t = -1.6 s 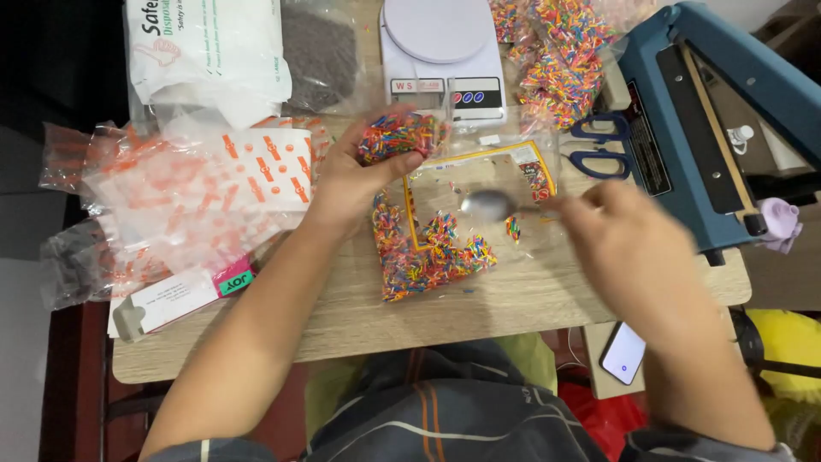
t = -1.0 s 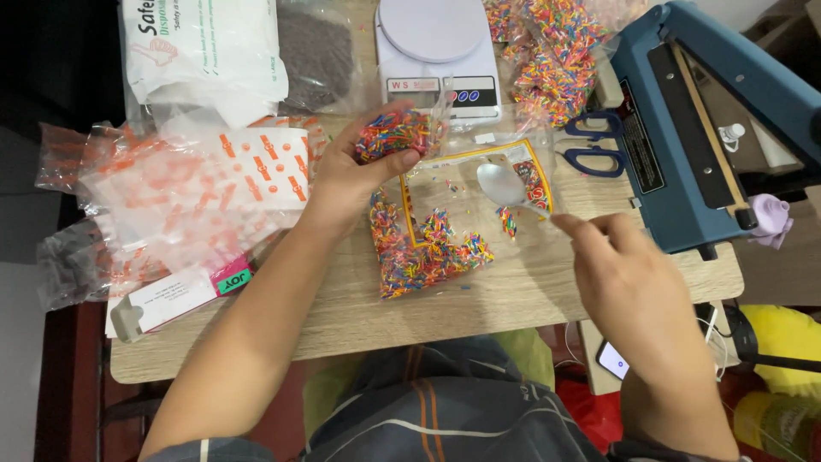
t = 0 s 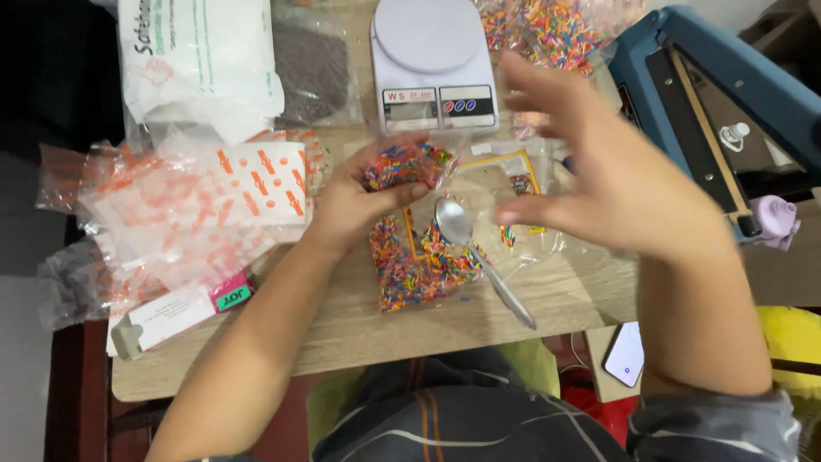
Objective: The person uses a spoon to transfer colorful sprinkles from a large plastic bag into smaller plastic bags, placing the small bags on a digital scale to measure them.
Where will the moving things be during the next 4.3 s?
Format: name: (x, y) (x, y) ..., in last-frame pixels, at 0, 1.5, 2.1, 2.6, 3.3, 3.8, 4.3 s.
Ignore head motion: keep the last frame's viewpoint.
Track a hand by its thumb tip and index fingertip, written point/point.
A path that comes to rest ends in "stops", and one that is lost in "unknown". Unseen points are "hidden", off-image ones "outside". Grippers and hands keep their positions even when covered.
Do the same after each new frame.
small clear bag of sprinkles: (408, 167) (426, 20) (430, 26) stops
left hand: (426, 191)/(423, 139) (361, 137)/(346, 100) (362, 134)/(358, 111) (360, 135)/(361, 115) (357, 137)/(356, 113) (324, 125)/(331, 113) (349, 138)/(351, 127)
right hand: (499, 220)/(512, 63) outside outside/(495, 4) outside outside/(516, 28) (530, 272)/(528, 242) (515, 312)/(518, 293)

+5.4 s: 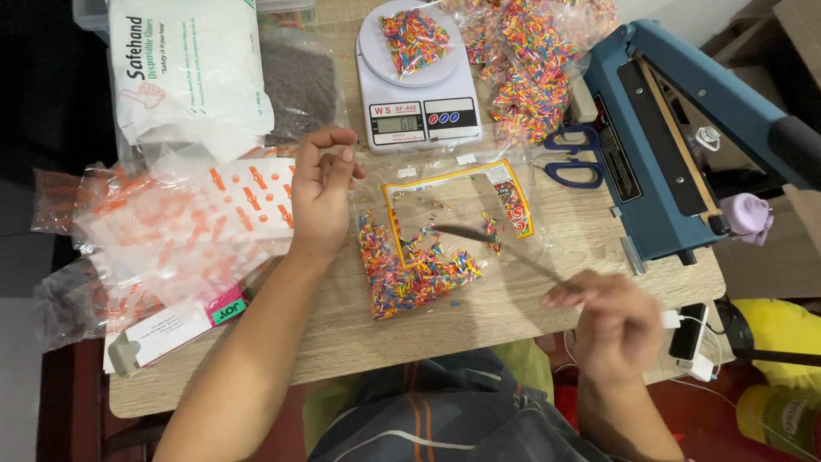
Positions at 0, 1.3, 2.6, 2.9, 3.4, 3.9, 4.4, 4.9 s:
metal spoon: (516, 254) (490, 23) (518, 22) (536, 26) (566, 56) (494, 224) (586, 36) (497, 12)
left hand: (347, 151)/(348, 141) (354, 152)/(359, 143) stops
right hand: (610, 310)/(585, 305) (537, 7)/(527, 14) (576, 13)/(563, 18) (594, 18)/(580, 23) (652, 48)/(630, 52) (554, 230)/(533, 225) (645, 31)/(646, 33) (540, 4)/(534, 3)

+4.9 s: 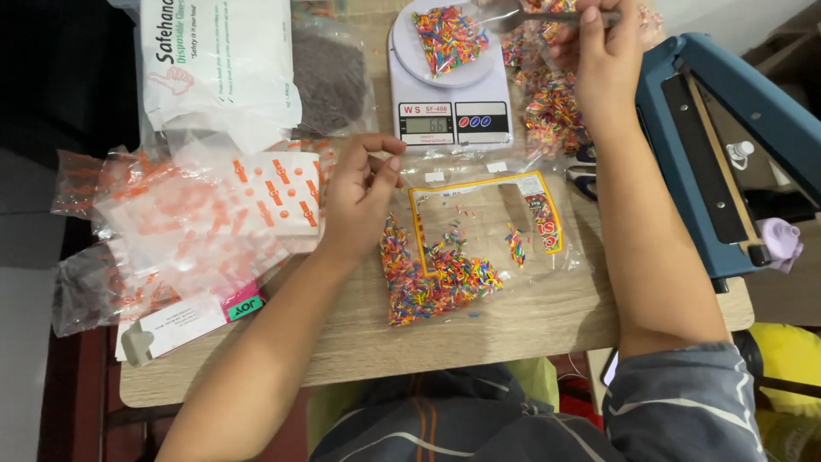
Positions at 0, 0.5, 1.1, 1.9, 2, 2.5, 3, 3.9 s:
metal spoon: (545, 17) (536, 37) (553, 31) (622, 46) (623, 62) (554, 235) (592, 33) (543, 36)
right hand: (593, 12)/(587, 10) (585, 25)/(573, 34) (612, 26)/(598, 30) (689, 46)/(676, 45) (714, 62)/(695, 64) (649, 237)/(620, 233) (650, 19)/(643, 25) (603, 27)/(588, 33)

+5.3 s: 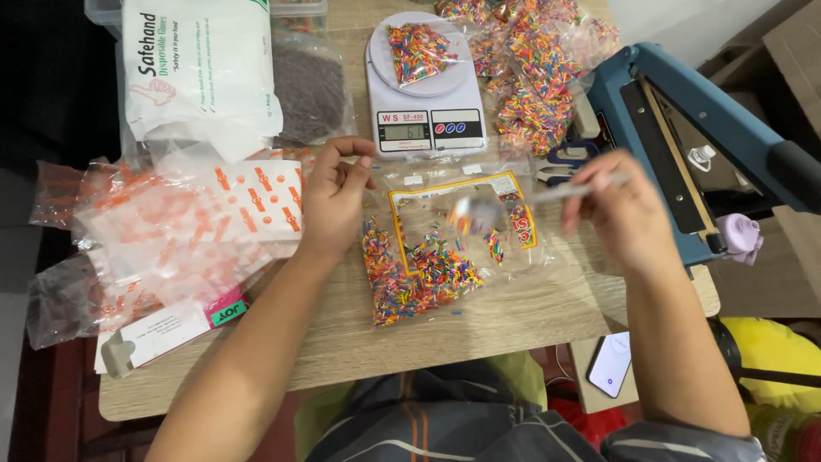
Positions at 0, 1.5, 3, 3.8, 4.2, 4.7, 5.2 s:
metal spoon: (539, 198) (508, 42) (558, 49) (509, 250) (576, 275) (602, 251) (719, 362)
left hand: (364, 158)/(370, 152) (367, 163)/(370, 153) (367, 163)/(372, 155) (361, 161)/(370, 153) (314, 190)/(291, 182) (39, 454)/outside (345, 351)/(322, 304)
right hand: (597, 179)/(581, 185) (560, 35)/(549, 39) (617, 41)/(604, 48) (559, 260)/(542, 257) (648, 325)/(625, 308) (671, 310)/(656, 289) (725, 311)/(689, 324)

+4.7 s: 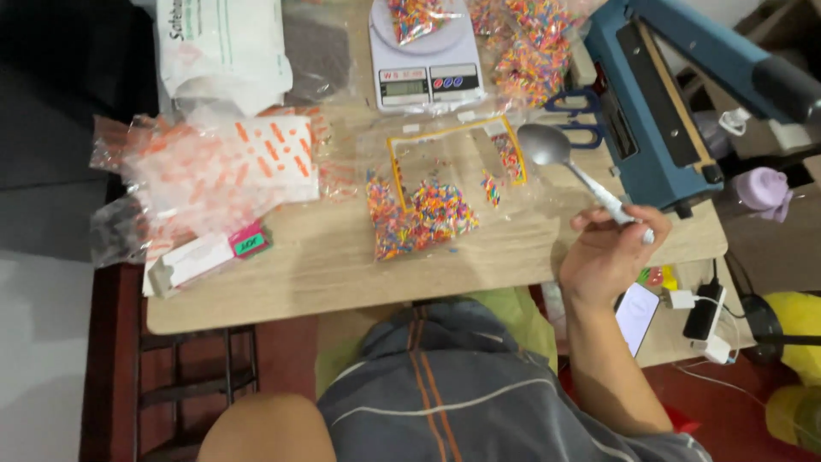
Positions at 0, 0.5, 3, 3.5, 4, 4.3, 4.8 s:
metal spoon: (586, 181) (687, 264) hidden (718, 271) (632, 327) (618, 342) (627, 359)
large yellow-bordered sprinkles bag: (446, 184) (446, 184) (405, 92) (244, 103) (249, 135) (376, 141) (452, 186)
left hand: (98, 325)/(117, 339) (337, 256)/(316, 215) (369, 184)/(388, 167) (280, 204)/(291, 190) (289, 221)/(308, 205) (336, 209)/(353, 207) (382, 188)/(385, 196)
right hand: (652, 230)/(640, 214) (689, 212)/(661, 233) unknown

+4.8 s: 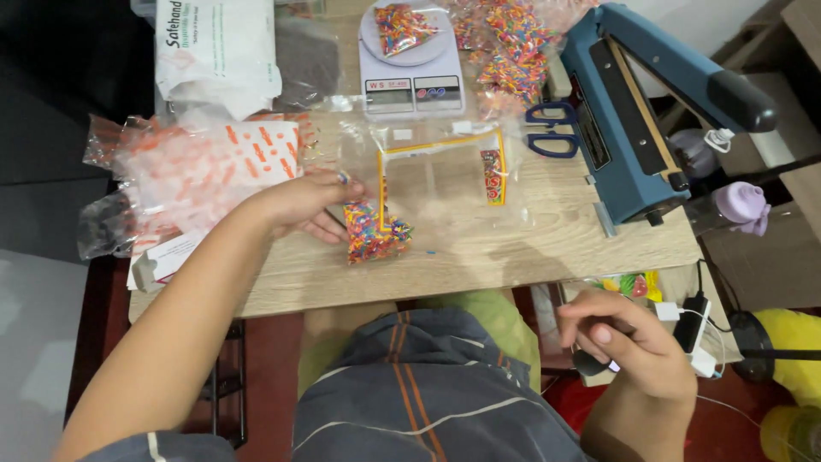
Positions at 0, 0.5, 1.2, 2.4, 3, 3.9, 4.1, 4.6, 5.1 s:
metal spoon: (589, 352) (608, 333) (586, 297) (476, 315) (485, 310) (458, 328) (468, 320) (523, 312) (480, 235)
large yellow-bordered sprinkles bag: (434, 190) (440, 205) stops
small empty clear plastic bag: hidden hidden hidden (407, 312) (422, 336) (408, 327) (396, 327) (339, 284) (304, 247)
left hand: (363, 188)/(368, 197) (368, 202)/(354, 180) (203, 219)/(196, 204) (378, 328)/(374, 317) (321, 418)/(392, 352) (405, 339)/(389, 340) (398, 351)/(402, 307) (321, 288)/(329, 286) (302, 255)/(306, 256)
right hand: (598, 328)/(563, 309) (649, 306)/(596, 290) (612, 268)/(596, 252) (444, 334)/(440, 255) (440, 324)/(448, 306) (426, 330)/(433, 327) (435, 318)/(435, 317) (578, 286)/(517, 279) (497, 252)/(491, 242)

